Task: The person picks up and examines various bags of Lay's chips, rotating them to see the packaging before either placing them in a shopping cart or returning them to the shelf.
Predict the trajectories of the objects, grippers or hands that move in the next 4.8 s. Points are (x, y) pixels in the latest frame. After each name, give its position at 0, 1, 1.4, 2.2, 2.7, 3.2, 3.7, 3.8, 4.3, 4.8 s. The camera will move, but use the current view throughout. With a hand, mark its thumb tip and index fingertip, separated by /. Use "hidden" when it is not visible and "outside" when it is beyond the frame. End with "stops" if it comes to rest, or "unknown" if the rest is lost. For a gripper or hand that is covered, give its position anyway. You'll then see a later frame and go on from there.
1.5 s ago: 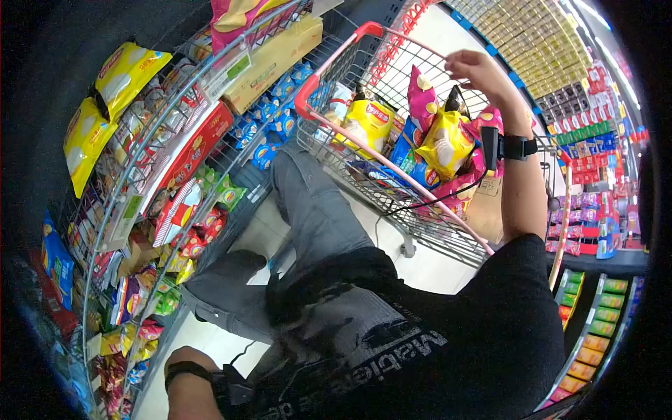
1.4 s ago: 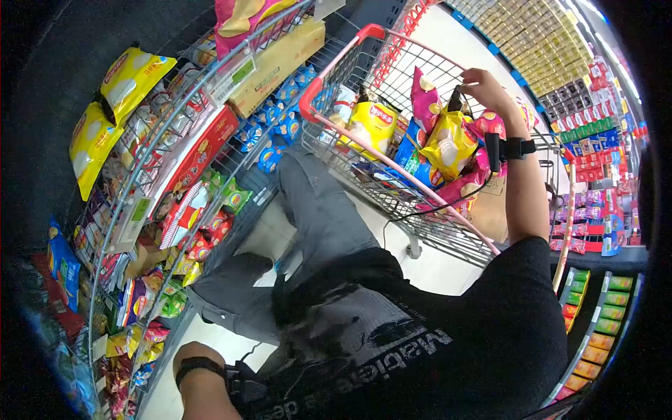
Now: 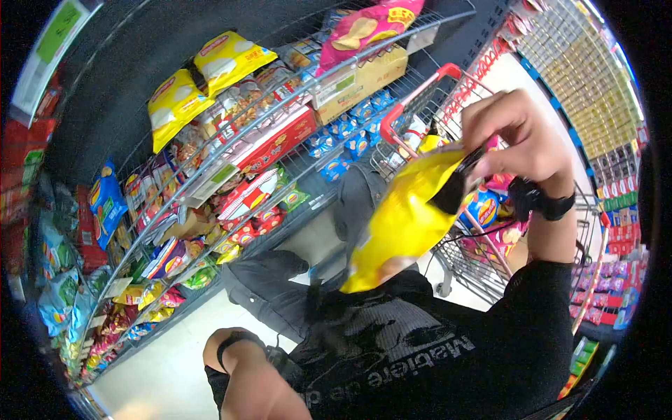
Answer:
yellow Lay's chip bag with black top: (410, 218) (298, 236) (302, 228) (302, 209) (272, 221) (297, 230) (295, 232) (294, 234) (288, 234) (291, 228)
left hand: outside (279, 233)/(268, 221) (280, 221)/(275, 214) (288, 236)/(265, 217) (286, 235)/(256, 220) (296, 246)/(277, 226) (294, 244)/(279, 229) (295, 245)/(279, 229) (270, 229)/(263, 220) (277, 224)/(273, 214)
right hand: (478, 178)/(476, 157) (310, 223)/(298, 207) (306, 216)/(298, 209) (306, 204)/(302, 196) (315, 246)/(289, 212) (310, 208)/(302, 198) (309, 207)/(299, 197) (312, 206)/(301, 198) (311, 222)/(296, 195) (305, 214)/(297, 213)

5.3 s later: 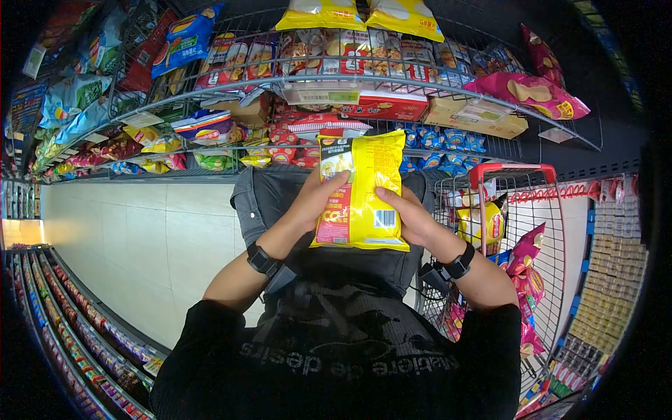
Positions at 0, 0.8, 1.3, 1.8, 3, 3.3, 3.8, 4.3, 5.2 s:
yellow Lay's chip bag with black top: (360, 191) (337, 173) (366, 80) outside outside stops
yellow Lay's chip bag with black top: (481, 223) (481, 223) (481, 223) (481, 223) (481, 223) (481, 223) (481, 223) (487, 232) (370, 250)
left hand: (347, 175)/(350, 164) (330, 190)/(325, 162) (304, 107)/(313, 63) outside outside unknown
right hand: (379, 190)/(367, 183) (369, 224)/(375, 172) (393, 145)/(391, 107) outside (563, 206)/(558, 196) (531, 190)/(527, 187) (502, 192)/(511, 187) (510, 210)/(513, 208) (390, 213)/(418, 207)

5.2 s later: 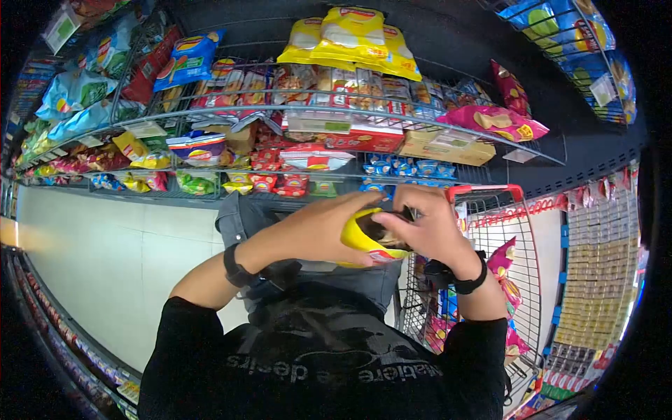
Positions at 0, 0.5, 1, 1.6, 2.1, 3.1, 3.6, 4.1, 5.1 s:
yellow Lay's chip bag with black top: (373, 239) (332, 216) (349, 211) (358, 209) (333, 210) (348, 210) (342, 207) (342, 190) (323, 86)
left hand: (369, 259)/(378, 196) (330, 218)/(326, 194) (340, 218)/(331, 197) (337, 225)/(335, 199) (321, 214)/(320, 201) (339, 205)/(335, 193) (335, 234)/(320, 190) (315, 198)/(300, 150) (280, 67)/(284, 61)
right hand: (380, 220)/(402, 214) (376, 212)/(386, 184) (363, 211)/(358, 200) (360, 213)/(361, 198) (364, 210)/(362, 196) (361, 213)/(356, 202) (354, 243)/(363, 199) (382, 207)/(383, 172) (378, 76)/(378, 75)

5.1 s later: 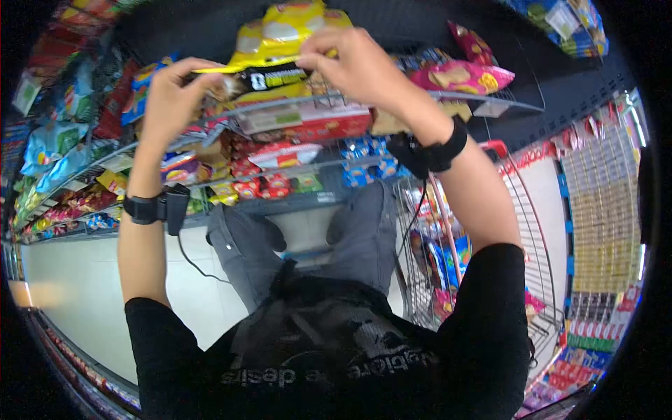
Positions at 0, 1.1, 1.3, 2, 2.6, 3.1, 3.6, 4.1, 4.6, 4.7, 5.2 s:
pink Lay's chip bag: (492, 219) (492, 219) (497, 223) (497, 191) (335, 190) (304, 188) (330, 197) (325, 204) (325, 207) (325, 207) (329, 195)
left hand: (215, 77)/(219, 71) (325, 196)/(332, 194) (322, 209)/(329, 206) (326, 218)/(332, 213) (280, 185)/(334, 186) (282, 182)/(292, 173) (317, 197)/(309, 177) (314, 188)/(314, 181) (312, 184)/(318, 183) (311, 183)/(317, 182) (303, 190)/(297, 177)
right hand: (305, 60)/(308, 59) (513, 230)/(519, 232) (488, 238)/(493, 232) (544, 191)/(539, 192) (399, 189)/(401, 187) (356, 195)/(352, 182) (340, 202)/(342, 184) (345, 188)/(338, 187) (341, 192)/(333, 197) (339, 194)/(332, 198) (340, 197)/(342, 188)

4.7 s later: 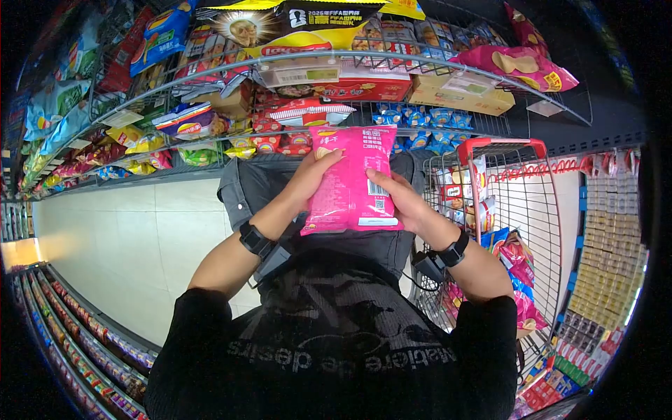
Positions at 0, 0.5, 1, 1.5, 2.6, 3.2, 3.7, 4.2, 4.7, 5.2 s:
pink Lay's chip bag: (352, 178) (357, 166) (337, 167) (359, 169) (517, 67) (514, 61) (504, 69) stops
pink Lay's chip bag: (517, 67) (517, 67) (517, 67) (517, 67) (583, 96) (559, 86) (563, 90) stops
white and red Lay's chip bag: (460, 184) (460, 184) (460, 184) (460, 184) (460, 184) (460, 184) (460, 184) (464, 182) (494, 185) (497, 198)
left hand: (340, 152)/(347, 151) (330, 158)/(324, 142) (332, 174)/(323, 147) (362, 185)/(350, 141) (552, 72)/(546, 62) (545, 75)/(546, 63) (503, 184)/(512, 179) (351, 196)/(357, 192) (349, 201)/(353, 197) (328, 193)/(335, 186)
right hand: (372, 170)/(362, 171) (372, 173)/(374, 161) (366, 191)/(371, 162) (407, 166)/(434, 127) (608, 121)/(614, 105) (590, 105)/(589, 87) (527, 185)/(525, 186) (475, 167)/(483, 163) (516, 186)/(513, 179) (553, 209)/(564, 188)

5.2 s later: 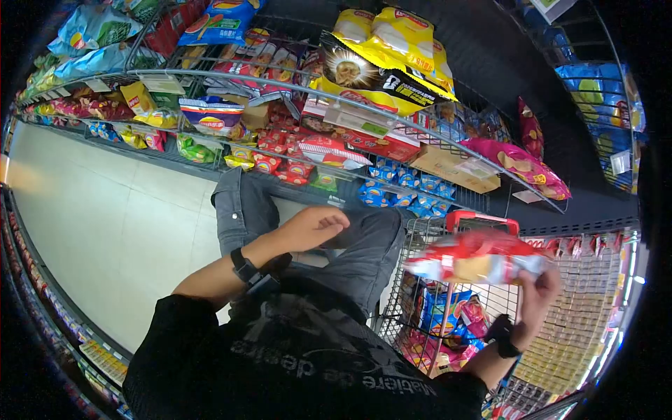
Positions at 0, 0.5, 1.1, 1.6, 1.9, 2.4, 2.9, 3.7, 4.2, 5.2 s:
white and red Lay's chip bag: (478, 260) (359, 225) (362, 216) (368, 219) (367, 219) (362, 210) (363, 210) (362, 210) (378, 203) (366, 229)
left hand: (340, 228)/(345, 224) (361, 243)/(360, 196) (355, 207)/(349, 182) (357, 228)/(351, 203) (356, 229)/(349, 203) (353, 206)/(348, 192) (350, 201)/(347, 190) (350, 199)/(347, 190) (350, 221)/(355, 197) (354, 242)/(356, 213)
right hand: (520, 274)/(532, 259) (371, 229)/(378, 221) (378, 222)/(379, 203) (392, 212)/(387, 200) (394, 211)/(384, 202) (382, 218)/(376, 205) (381, 217)/(374, 206) (382, 217)/(373, 207) (389, 211)/(390, 197) (401, 225)/(395, 208)

